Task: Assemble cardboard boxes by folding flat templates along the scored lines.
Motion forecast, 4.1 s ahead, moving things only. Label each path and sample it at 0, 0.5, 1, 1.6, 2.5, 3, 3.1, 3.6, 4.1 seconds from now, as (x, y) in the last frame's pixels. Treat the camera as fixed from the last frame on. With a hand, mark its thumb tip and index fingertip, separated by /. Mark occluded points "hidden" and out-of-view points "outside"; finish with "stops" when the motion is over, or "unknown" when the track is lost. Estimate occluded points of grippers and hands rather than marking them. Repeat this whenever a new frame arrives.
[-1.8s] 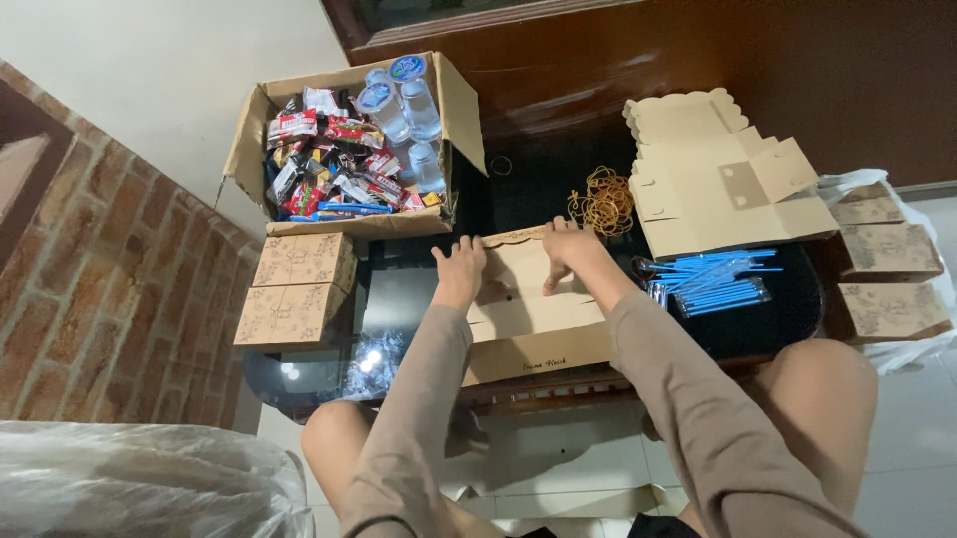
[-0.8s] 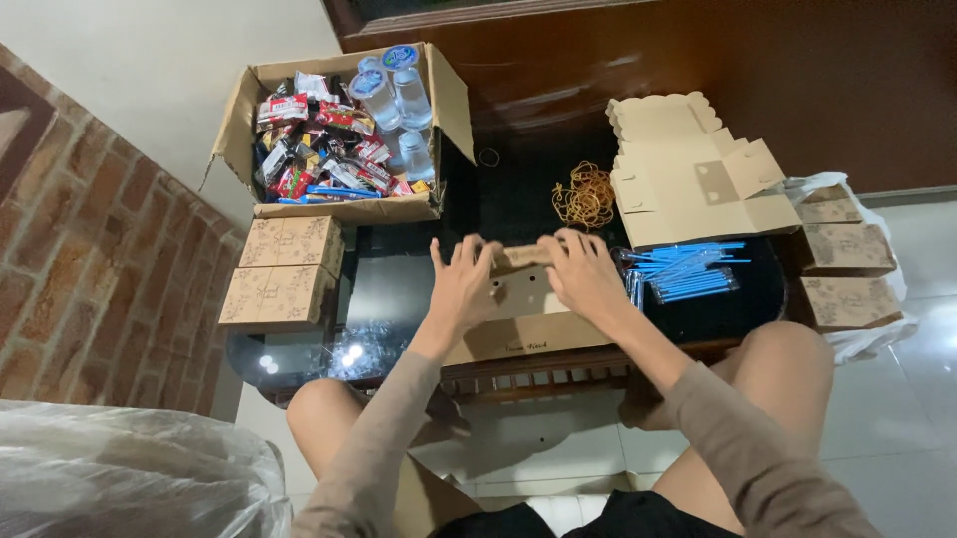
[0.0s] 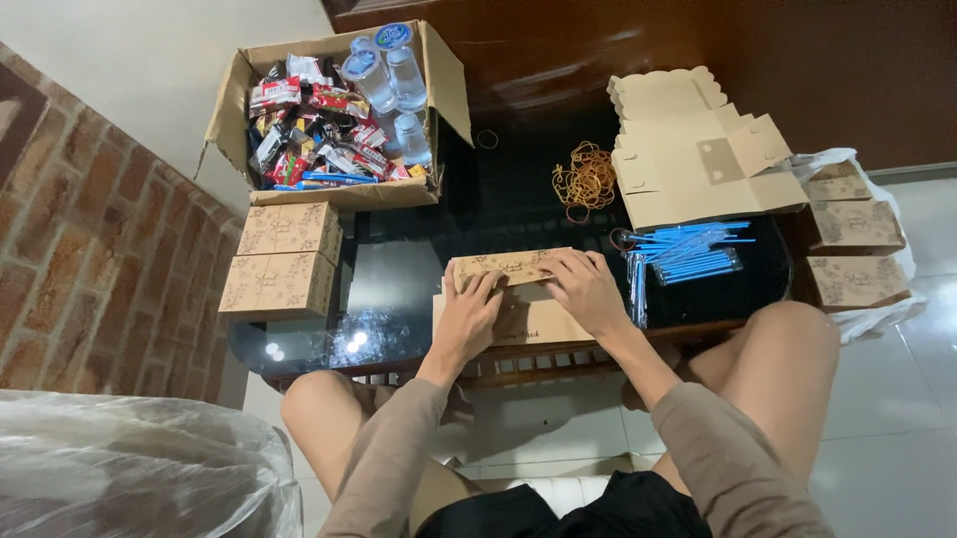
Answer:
left hand: (483, 314)/(499, 298) (493, 329)/(501, 305) (513, 297)/(512, 292) (517, 292)/(501, 263) (481, 269)/(458, 248) (474, 258)/(454, 269) (477, 259)/(458, 258) (492, 285)/(473, 259) (511, 319)/(506, 290)
right hand: (543, 285)/(541, 267) (505, 307)/(515, 283) (536, 288)/(543, 255) (531, 297)/(530, 266) (551, 264)/(556, 252) (549, 252)/(581, 254) (552, 249)/(573, 251) (544, 281)/(548, 264) (543, 321)/(547, 298)

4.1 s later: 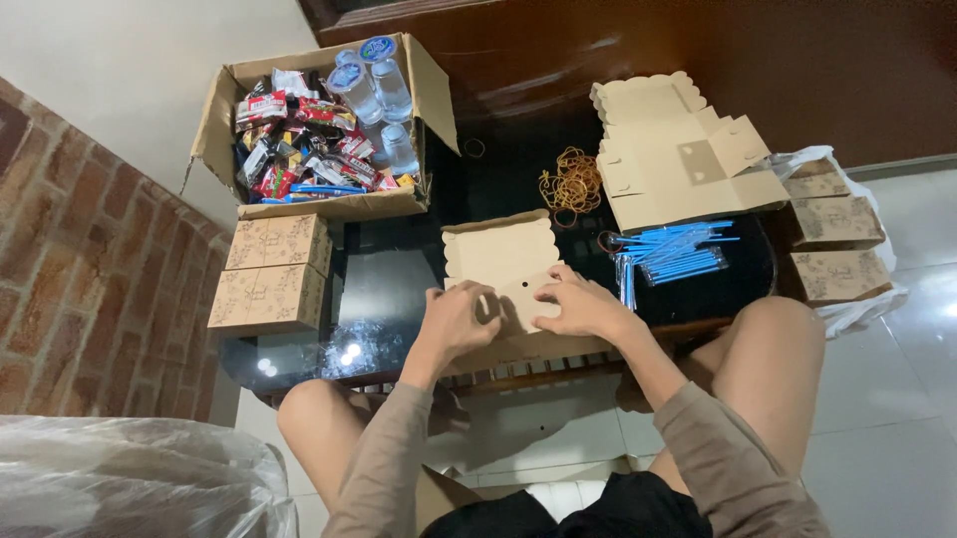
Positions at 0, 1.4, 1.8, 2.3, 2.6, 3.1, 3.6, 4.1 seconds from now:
brown cardboard box template: (510, 299) (497, 277) (502, 278) (498, 268) (500, 264) (497, 262) stops
left hand: (501, 324)/(496, 296) (537, 345)/(535, 293) (516, 383)/(540, 298) (533, 346)/(543, 299) (545, 333)/(538, 290) (546, 311)/(519, 276) (535, 317)/(519, 268) (531, 316)/(519, 280)
right hand: (533, 326)/(536, 303) (550, 297)/(569, 262) (551, 300)/(575, 269) (554, 299)/(578, 267) (559, 276)/(590, 248) (557, 251)/(559, 257) (524, 310)/(535, 288) (527, 375)/(546, 334)

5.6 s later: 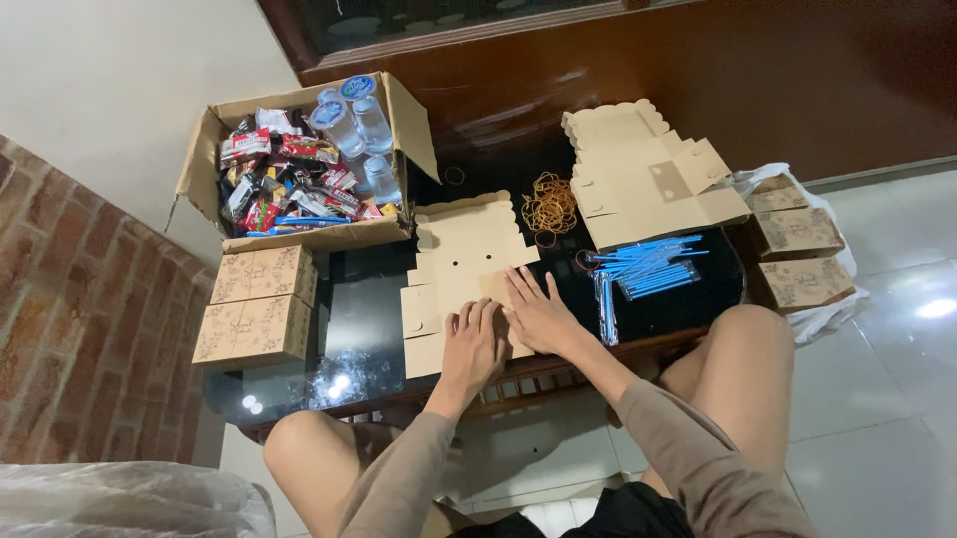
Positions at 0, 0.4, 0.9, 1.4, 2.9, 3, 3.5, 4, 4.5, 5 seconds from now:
right hand: (506, 311)/(504, 280) (507, 369)/(517, 328) (498, 390)/(517, 351) (517, 304)/(513, 282) (508, 275)/(507, 251) (508, 272)/(517, 244) (508, 273)/(502, 241) (492, 245)/(493, 221) (483, 223)/(488, 200) (476, 225)/(491, 206)

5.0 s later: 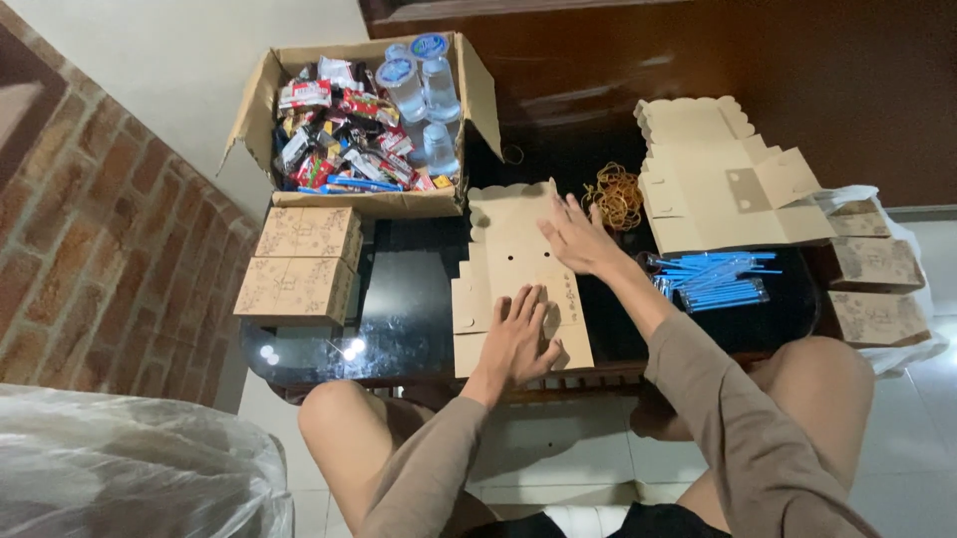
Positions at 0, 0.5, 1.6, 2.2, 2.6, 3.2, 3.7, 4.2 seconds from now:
brown cardboard box template: (517, 282) (523, 280) (537, 287) stops
left hand: (558, 345)/(549, 307) (562, 344)/(551, 307) (511, 286)/(520, 274) (507, 283)/(520, 276) stops
right hand: (537, 220)/(552, 201) (541, 287)/(562, 255) (543, 324)/(559, 282) (591, 301)/(601, 268) (596, 308)/(626, 268) (593, 323)/(620, 284) (592, 323)/(636, 286) (594, 333)/(636, 294)

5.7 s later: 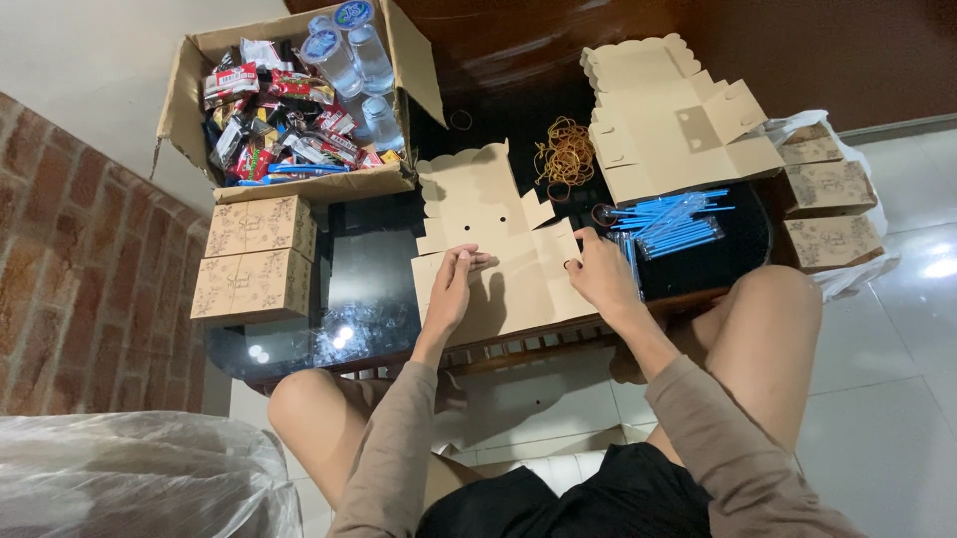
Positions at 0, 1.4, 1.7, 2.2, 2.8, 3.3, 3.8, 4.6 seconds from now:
brown cardboard box template: (490, 248) (496, 239) (498, 240) (504, 240) (502, 239) (501, 231) (507, 226) (508, 223)
left hand: (464, 252)/(480, 246) (418, 252)/(406, 260) (419, 253)/(414, 259) (478, 300)/(479, 275) (468, 258)/(455, 236) (472, 269)/(463, 266) (479, 274)/(460, 243) (488, 284)/(471, 264)
right hand: (574, 264)/(576, 241) (504, 288)/(525, 237) (504, 285)/(525, 238) (495, 290)/(494, 251) (485, 306)/(483, 271) (491, 288)/(490, 257) (495, 289)/(493, 256) (494, 287)/(493, 250)

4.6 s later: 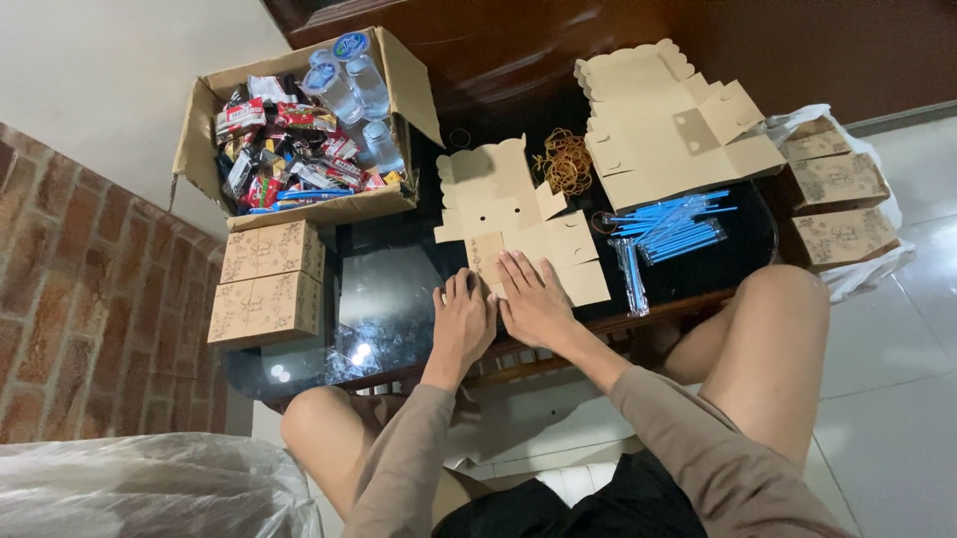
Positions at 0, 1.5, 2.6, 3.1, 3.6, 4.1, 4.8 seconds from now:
brown cardboard box template: (511, 238) (514, 237) (508, 236) (508, 251) (514, 258) stops
left hand: (494, 298)/(477, 279) (473, 286)/(484, 285) (506, 333)/(472, 302) (484, 285)/(466, 268) (471, 287)/(427, 268) (477, 288)/(471, 267) (471, 259)/(462, 237)
right hand: (500, 301)/(497, 264) (502, 284)/(501, 257) (494, 298)/(492, 265) (502, 317)/(496, 286) (495, 302)/(506, 291) (495, 302)/(496, 277) (494, 303)/(485, 262)

